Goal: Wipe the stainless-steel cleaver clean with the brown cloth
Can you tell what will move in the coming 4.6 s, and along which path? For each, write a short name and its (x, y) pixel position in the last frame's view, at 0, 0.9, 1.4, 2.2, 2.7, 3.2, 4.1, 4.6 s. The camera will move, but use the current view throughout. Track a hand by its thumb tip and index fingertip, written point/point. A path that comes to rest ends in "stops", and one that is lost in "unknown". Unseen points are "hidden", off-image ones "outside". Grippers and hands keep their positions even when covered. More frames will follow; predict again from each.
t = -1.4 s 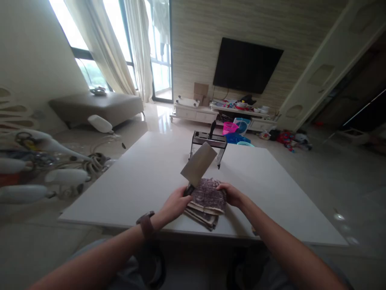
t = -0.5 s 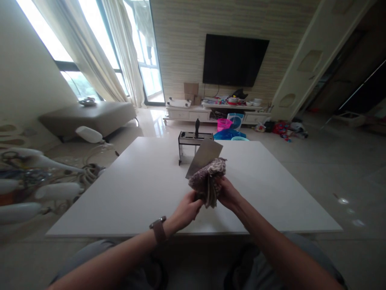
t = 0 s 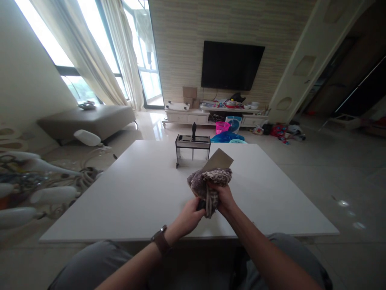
stainless-steel cleaver with black handle: (216, 164) (212, 176) (207, 193) (207, 191) (200, 197) (199, 189) (198, 188) (198, 180)
brown patterned cloth: (209, 186) (207, 195) (224, 183) (232, 177) (222, 190) (223, 185) (222, 187) (221, 183)
left hand: (206, 210)/(209, 207) (205, 221)/(205, 219) (204, 220)/(203, 220) (198, 217)/(198, 217) (184, 220)/(185, 220) (184, 204)/(184, 203) (186, 200)/(187, 196) (190, 199)/(189, 196)
right hand: (208, 182)/(211, 176) (205, 195)/(206, 192) (222, 180)/(223, 178) (230, 176)/(229, 174) (220, 192)/(218, 185) (222, 183)/(221, 179) (220, 187)/(219, 181) (221, 180)/(220, 178)

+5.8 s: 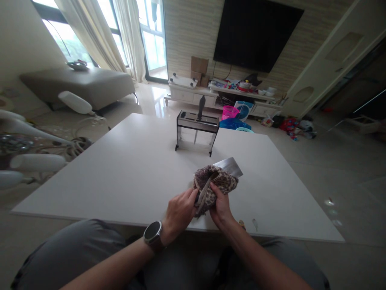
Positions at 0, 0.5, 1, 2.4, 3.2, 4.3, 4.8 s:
stainless-steel cleaver with black handle: (227, 167) (209, 179) (227, 166) (174, 133) (223, 154) (221, 155) (218, 152)
brown patterned cloth: (213, 184) (233, 175) (213, 184) (233, 172) (215, 181) (210, 185) (220, 181)
left hand: (195, 201)/(199, 194) (196, 198)/(196, 195) (191, 201)/(197, 202) (159, 165)/(162, 169) (195, 190)/(196, 194) (195, 192)/(194, 196) (190, 186)/(191, 189)
right hand: (211, 183)/(212, 179) (230, 173)/(230, 171) (207, 184)/(211, 178) (247, 169)/(238, 166) (213, 180)/(216, 172) (214, 180)/(220, 171) (221, 177)/(224, 170)

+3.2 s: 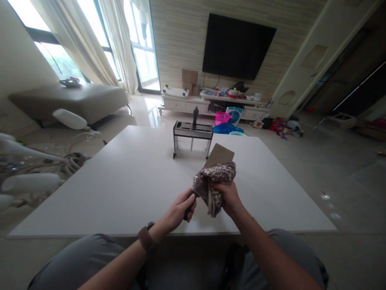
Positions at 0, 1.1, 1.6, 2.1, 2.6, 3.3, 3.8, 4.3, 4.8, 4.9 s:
stainless-steel cleaver with black handle: (218, 158) (216, 159) (213, 157) (216, 161) (212, 159) (214, 158) (220, 161) (204, 189) (196, 205) (195, 205)
brown patterned cloth: (213, 184) (209, 187) (218, 183) (209, 190) (221, 179) (221, 180) (214, 187) (224, 180) (226, 189) (224, 190)
left hand: (196, 194)/(197, 198) (196, 195)/(195, 199) (191, 190)/(192, 194) (196, 196)/(194, 201) (194, 194)/(194, 197) (196, 194)/(195, 197) (198, 194)/(195, 200) (195, 196)/(195, 201) (178, 202)/(178, 206) (179, 202)/(178, 206)
right hand: (211, 182)/(214, 175) (212, 182)/(217, 174) (218, 179)/(220, 173) (206, 188)/(207, 181) (221, 177)/(221, 172) (219, 178)/(219, 173) (211, 185)/(214, 178) (221, 178)/(224, 174) (224, 193)/(221, 181) (221, 195)/(218, 184)

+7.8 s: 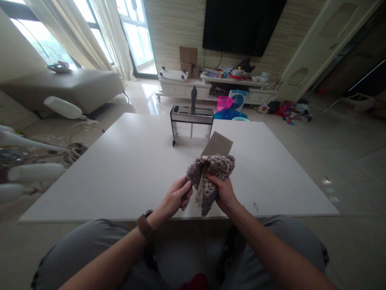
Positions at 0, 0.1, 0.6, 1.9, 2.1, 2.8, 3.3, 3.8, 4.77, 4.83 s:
stainless-steel cleaver with black handle: (217, 148) (215, 149) (206, 148) (216, 152) (213, 149) (219, 152) (206, 176) (197, 192) (198, 188) (199, 187)
brown patterned cloth: (210, 177) (208, 179) (219, 172) (209, 180) (214, 175) (211, 178) (233, 163) (228, 175) (228, 170) (231, 167)
left hand: (193, 182)/(193, 186) (196, 183)/(194, 189) (187, 177)/(189, 181) (193, 183)/(194, 188) (189, 179)/(191, 183) (194, 185)/(195, 190) (191, 184)/(193, 189) (181, 191)/(182, 196) (180, 189)/(180, 194) (180, 188)/(180, 194)
right hand: (208, 175)/(211, 168) (205, 177)/(208, 170) (214, 170)/(218, 164) (203, 180)/(207, 172) (211, 174)/(216, 167) (209, 175)/(211, 169) (231, 160)/(233, 156) (225, 180)/(223, 169) (226, 174)/(227, 164) (228, 170)/(230, 161)

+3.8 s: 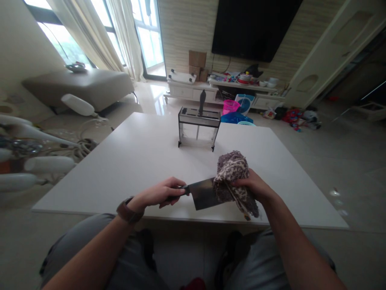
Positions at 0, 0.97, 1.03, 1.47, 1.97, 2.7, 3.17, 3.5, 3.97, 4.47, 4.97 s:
stainless-steel cleaver with black handle: (204, 193) (205, 189) (206, 189) (204, 192) (211, 169) (215, 175) (209, 180) (214, 181) (227, 152) (222, 154) (211, 152)
brown patterned cloth: (235, 179) (235, 173) (238, 171) (235, 176) (239, 172) (245, 165) (227, 175) (242, 167) (221, 178) (213, 182) (227, 172)
left hand: (188, 191)/(188, 197) (187, 189)/(186, 195) (187, 189)/(186, 194) (188, 190)/(187, 196) (187, 180)/(189, 184) (200, 187)/(202, 191) (203, 189)/(202, 194) (203, 191)/(201, 196) (200, 184)/(201, 188) (200, 185)/(200, 190) (194, 178)/(196, 181)
right hand: (232, 183)/(230, 172) (233, 177)/(234, 167) (235, 173)/(237, 164) (232, 180)/(231, 169) unknown

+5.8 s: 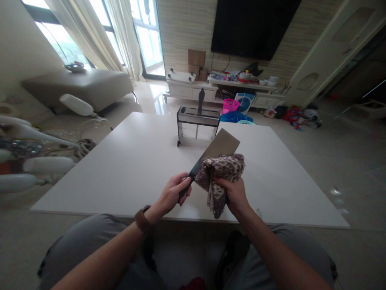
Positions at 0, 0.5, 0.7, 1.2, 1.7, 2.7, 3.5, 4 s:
stainless-steel cleaver with black handle: (215, 151) (221, 153) (220, 152) (217, 150) (209, 175) (203, 197) (197, 166) (184, 111)
brown patterned cloth: (220, 177) (213, 182) (213, 181) (219, 175) (235, 168) (232, 178) (238, 152) (247, 149)
left hand: (191, 177)/(192, 183) (197, 184)/(197, 189) (195, 181)/(195, 187) (193, 180)/(195, 184) (196, 183)/(198, 187) (187, 193)/(186, 199) (166, 165)/(166, 159) (178, 149)/(188, 162)
right hand: (214, 177)/(219, 169) (207, 182)/(211, 175) (207, 182)/(211, 174) (217, 175)/(219, 168) (231, 166)/(234, 162) (229, 184)/(227, 172) (238, 151)/(236, 146) (253, 149)/(244, 144)

